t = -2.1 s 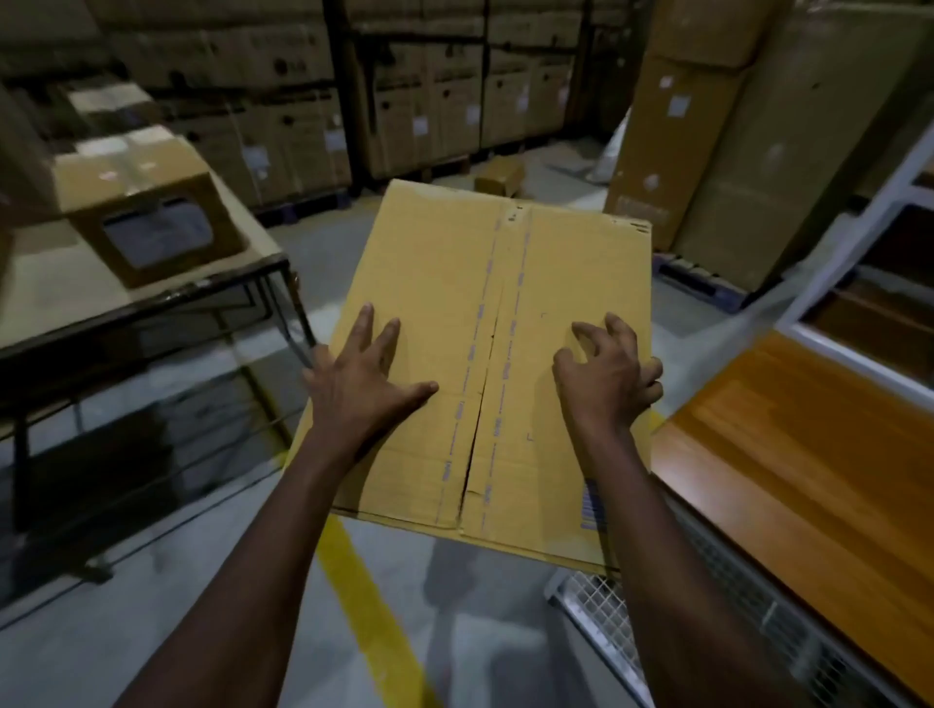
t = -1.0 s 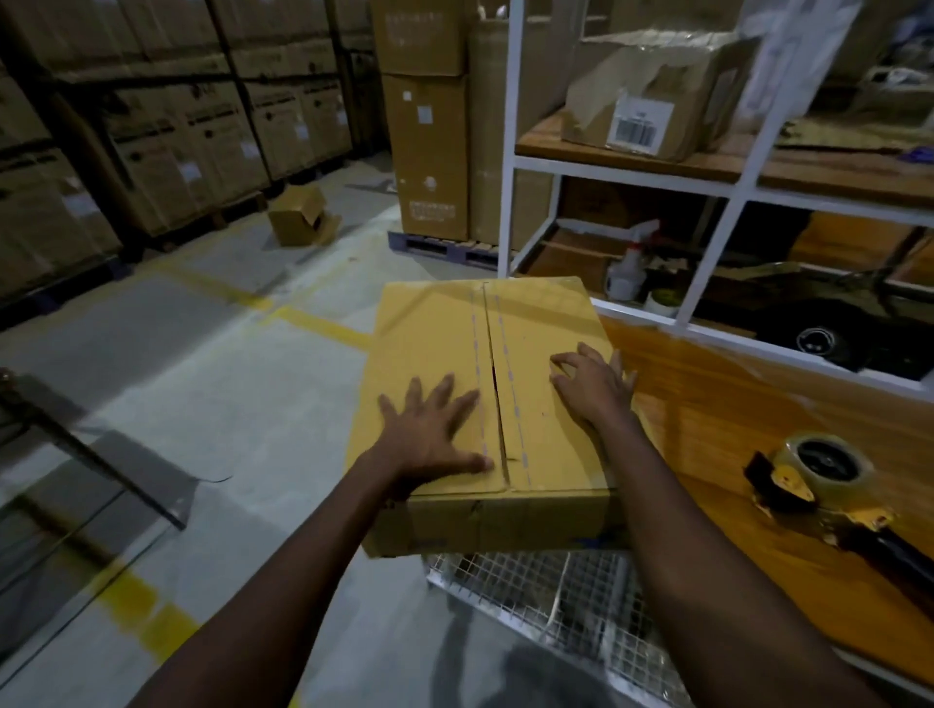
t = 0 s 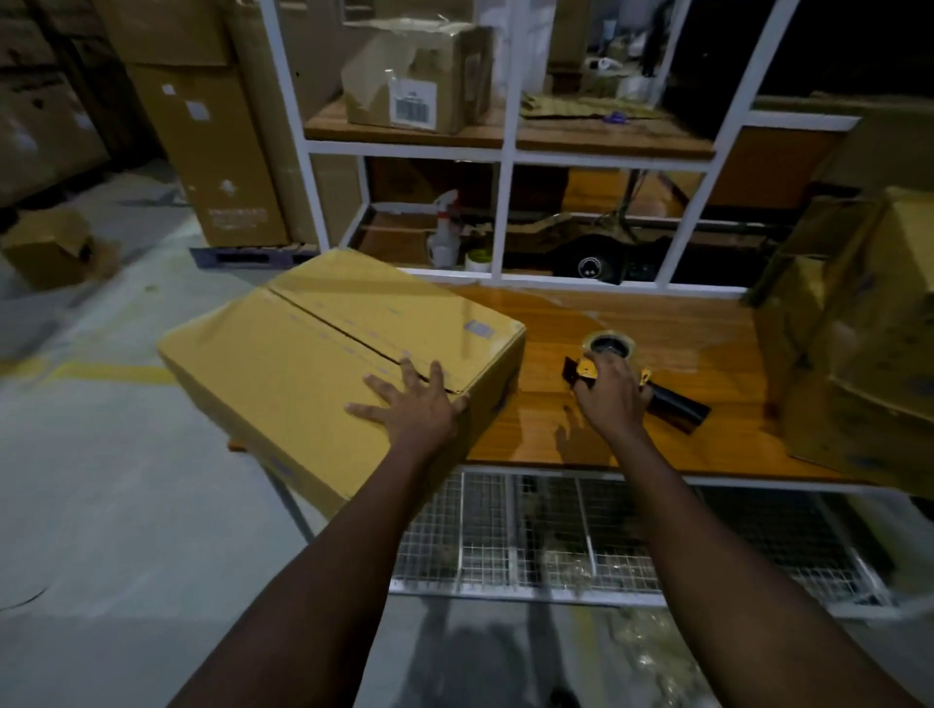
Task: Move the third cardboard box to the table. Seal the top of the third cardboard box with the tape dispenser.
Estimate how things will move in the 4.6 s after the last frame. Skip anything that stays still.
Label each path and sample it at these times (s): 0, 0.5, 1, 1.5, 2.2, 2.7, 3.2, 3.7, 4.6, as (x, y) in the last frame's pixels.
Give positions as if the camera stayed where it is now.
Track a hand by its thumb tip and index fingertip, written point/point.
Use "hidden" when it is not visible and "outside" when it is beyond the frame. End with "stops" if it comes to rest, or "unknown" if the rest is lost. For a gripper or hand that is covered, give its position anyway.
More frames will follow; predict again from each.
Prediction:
yellow-brown cardboard box with blue logo: (347, 365) (387, 358) (403, 358) (397, 356) (423, 367) (474, 370) (494, 357) stops
yellow and black tape dispenser: (620, 371) (612, 373) (609, 372) (634, 330) (486, 238) (409, 223) (406, 209) (404, 216) (427, 267)
left hand: (468, 391)/(433, 361) (539, 342)/(500, 326) (553, 333)/(518, 319) (512, 325)/(486, 313) (345, 320)/(339, 294) (361, 332)/(347, 308) (347, 289)/(356, 294) (376, 289)/(378, 290) (335, 324)/(338, 327)
right hand: (576, 383)/(586, 358) (639, 406)/(659, 388) (655, 394)/(658, 379) (667, 367)/(685, 354) (514, 282)/(536, 261) (442, 265)/(458, 241) (446, 250)/(461, 224) (442, 255)/(455, 234) (458, 289)/(465, 273)

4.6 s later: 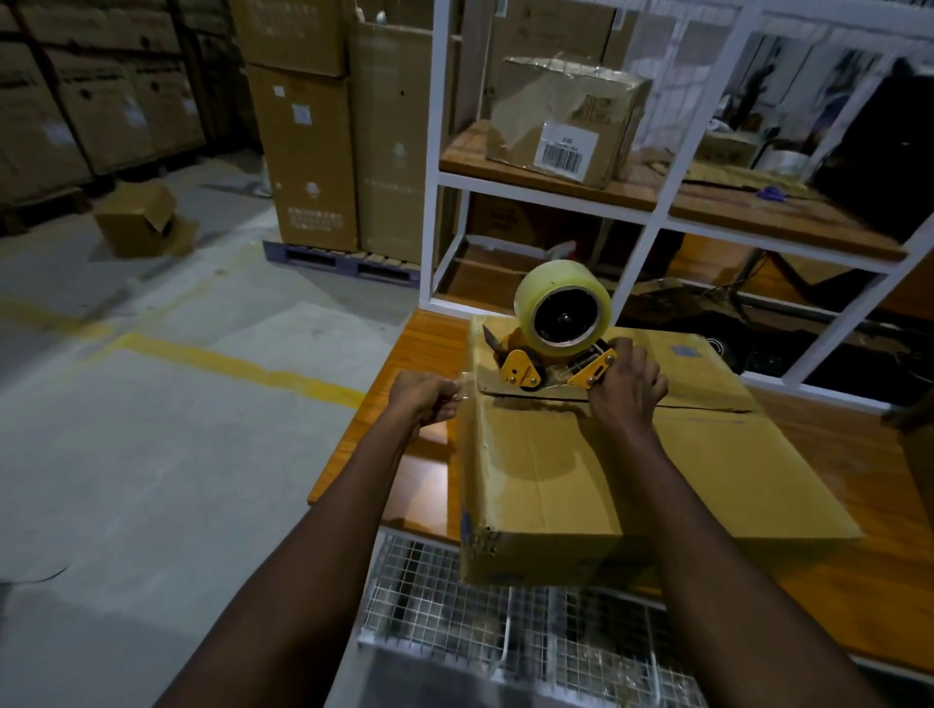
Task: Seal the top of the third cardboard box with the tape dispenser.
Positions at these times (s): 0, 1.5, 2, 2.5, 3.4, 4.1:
yellow and black tape dispenser: (560, 336) (552, 362) (552, 364) (552, 369) (586, 368) (638, 372)
left hand: (455, 388)/(456, 392) (470, 400)/(462, 379) (497, 424)/(472, 385) (503, 421)/(480, 364) (504, 409)/(492, 370) (542, 415)/(507, 375)
right hand: (600, 371)/(612, 354) (593, 397)/(604, 364) (590, 396)/(600, 372) (587, 396)/(598, 380) (638, 400)/(641, 373) (691, 391)/(697, 366)

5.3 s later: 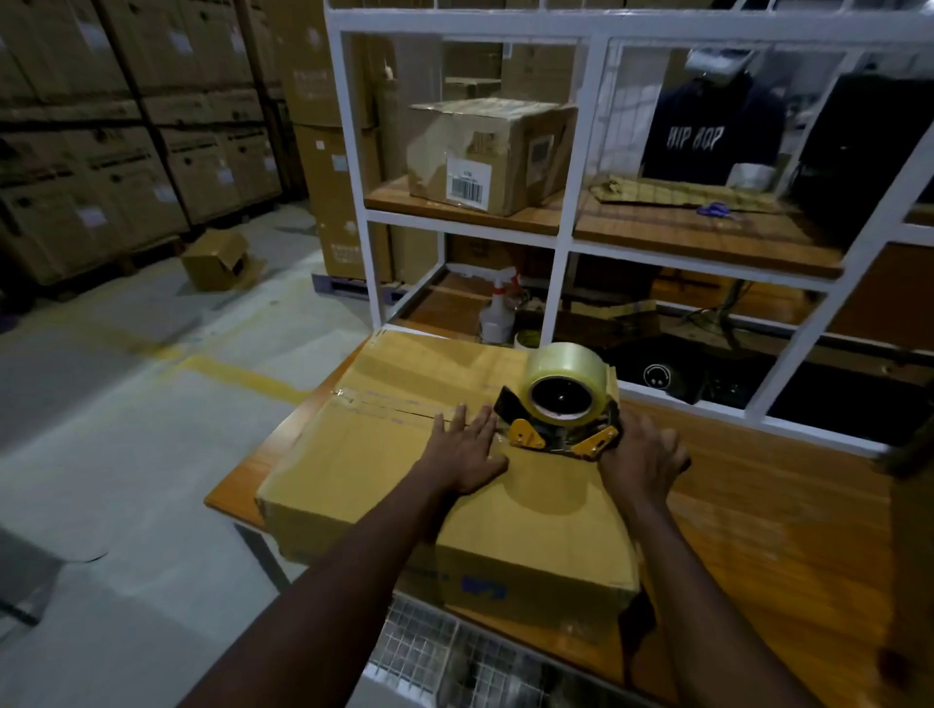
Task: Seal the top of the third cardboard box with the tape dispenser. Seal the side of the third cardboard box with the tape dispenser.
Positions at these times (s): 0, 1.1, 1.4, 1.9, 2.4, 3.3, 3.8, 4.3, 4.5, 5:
yellow-brown cardboard box with blue logo: (445, 460) (425, 447) (423, 450) (431, 457) (442, 452) (442, 450) (438, 449) (433, 448) (431, 446) (427, 442)
yellow and black tape dispenser: (560, 406) (613, 420) (612, 418) (621, 424) (669, 452) (646, 480) (650, 489) (705, 470) (726, 448) (629, 383)
left hand: (504, 458)/(491, 413) (540, 473)/(519, 416) (590, 493)/(540, 424) (610, 506)/(552, 431) (598, 493)/(557, 431) (595, 499)/(585, 436) (600, 498)/(582, 437) (607, 499)/(592, 450) (611, 499)/(585, 454) (485, 427)/(485, 394)
right hand: (608, 437)/(616, 427) (659, 464)/(664, 439) (661, 462)/(665, 438) (673, 475)/(676, 453) (710, 507)/(722, 480) (675, 538)/(691, 523) (659, 557)/(678, 545) (716, 539)/(739, 535) (733, 511)/(759, 507) (676, 436)/(686, 427)

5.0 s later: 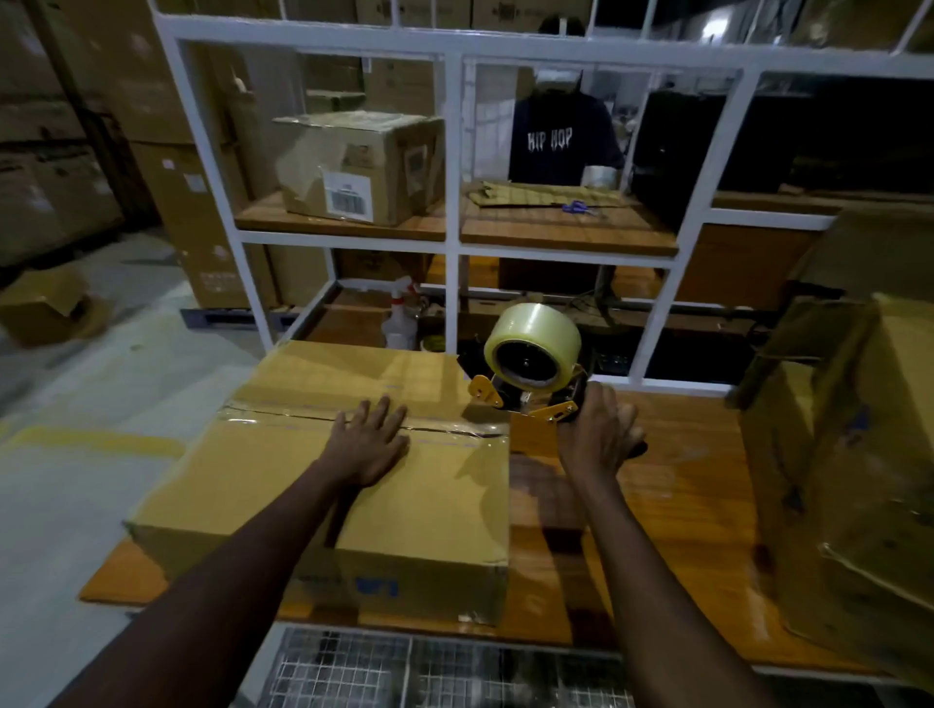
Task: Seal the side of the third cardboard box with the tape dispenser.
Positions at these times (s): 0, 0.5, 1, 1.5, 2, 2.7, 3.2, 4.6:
yellow-brown cardboard box with blue logo: (347, 464) (362, 470) (397, 468) (404, 472) (407, 480) (418, 471) (435, 471) (418, 465)
yellow and black tape dispenser: (531, 368) (367, 357) (342, 363) (337, 365) (350, 363) (370, 384) (399, 417) (359, 433)
left hand: (405, 437)/(400, 404) (247, 426)/(254, 391) (247, 462)/(269, 426) (250, 499)/(272, 454) (253, 467)/(287, 417) (320, 517)/(303, 473) (323, 510)/(320, 488) (243, 513)/(233, 523)
right hand: (577, 408)/(584, 399) (416, 394)/(423, 376) (393, 400)/(398, 377) (390, 406)/(395, 376) (395, 407)/(408, 380) (416, 423)/(435, 400) (461, 458)/(478, 428) (397, 482)/(418, 455)

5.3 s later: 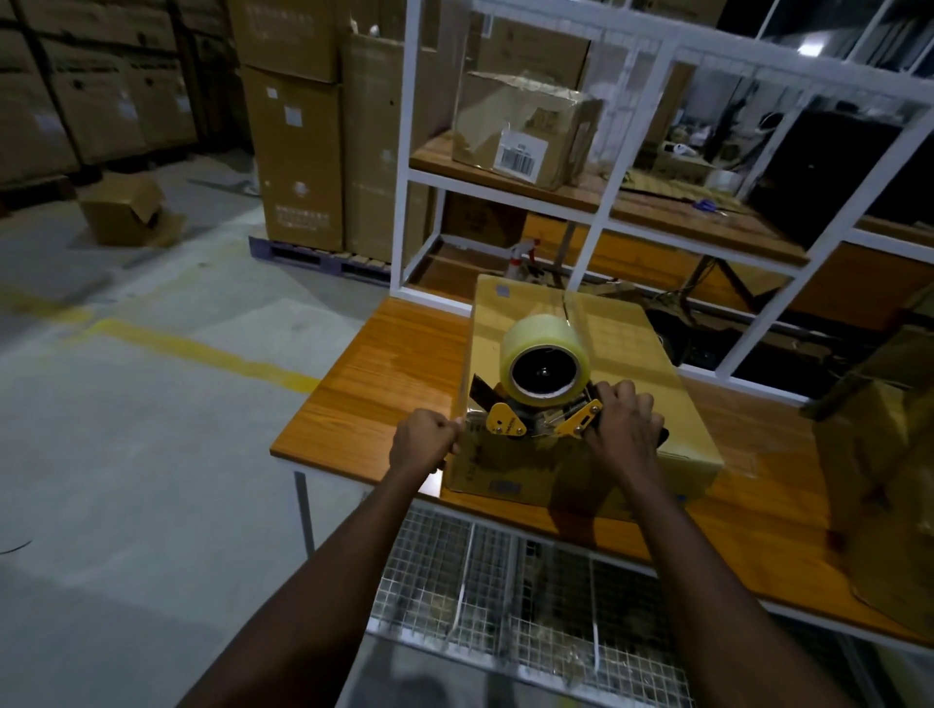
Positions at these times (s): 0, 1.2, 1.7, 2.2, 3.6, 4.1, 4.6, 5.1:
yellow-brown cardboard box with blue logo: (576, 397) (576, 397) (578, 393) (608, 399) (625, 412) (633, 417) (639, 418) (642, 414)
yellow and black tape dispenser: (541, 382) (535, 389) (608, 403) (605, 401) (696, 435) (728, 450) (728, 450) (735, 479)
left hand: (457, 419)/(456, 445) (483, 444)/(472, 390) (479, 447)/(466, 417) (547, 455)/(514, 407) (616, 461)/(563, 415) (647, 487)/(601, 430) (686, 503)/(640, 442) (688, 504)/(644, 441)
right hand: (587, 427)/(598, 392) (586, 435)/(599, 403) (666, 449)/(676, 416) (669, 440)/(673, 411) (766, 485)/(762, 457) (792, 505)/(793, 474) (792, 508)/(795, 474) (787, 540)/(794, 512)

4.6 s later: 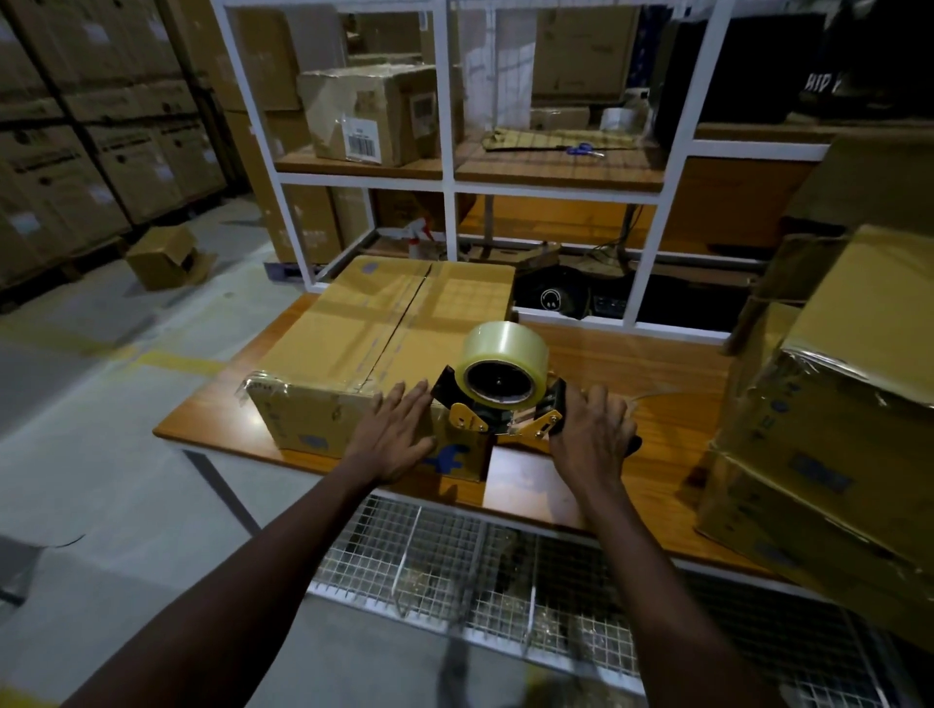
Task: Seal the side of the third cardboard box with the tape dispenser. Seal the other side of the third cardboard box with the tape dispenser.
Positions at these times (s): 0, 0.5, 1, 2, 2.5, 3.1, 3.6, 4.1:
yellow and black tape dispenser: (501, 385) (532, 415) (532, 414) (420, 306) (354, 298) (355, 289) (359, 289) (392, 284)
left hand: (435, 437)/(427, 388) (440, 437)/(433, 386) (446, 439)/(429, 384) (254, 399)/(230, 381) (267, 428)/(233, 396) (239, 385)/(254, 408) (243, 390)/(225, 375) (289, 398)/(316, 368)
right hand: (566, 436)/(570, 402) (580, 470)/(592, 442) (547, 479)/(566, 461) (453, 356)/(472, 338) (379, 336)/(399, 327) (380, 336)/(399, 324) (382, 338)/(403, 324) (406, 338)/(428, 326)

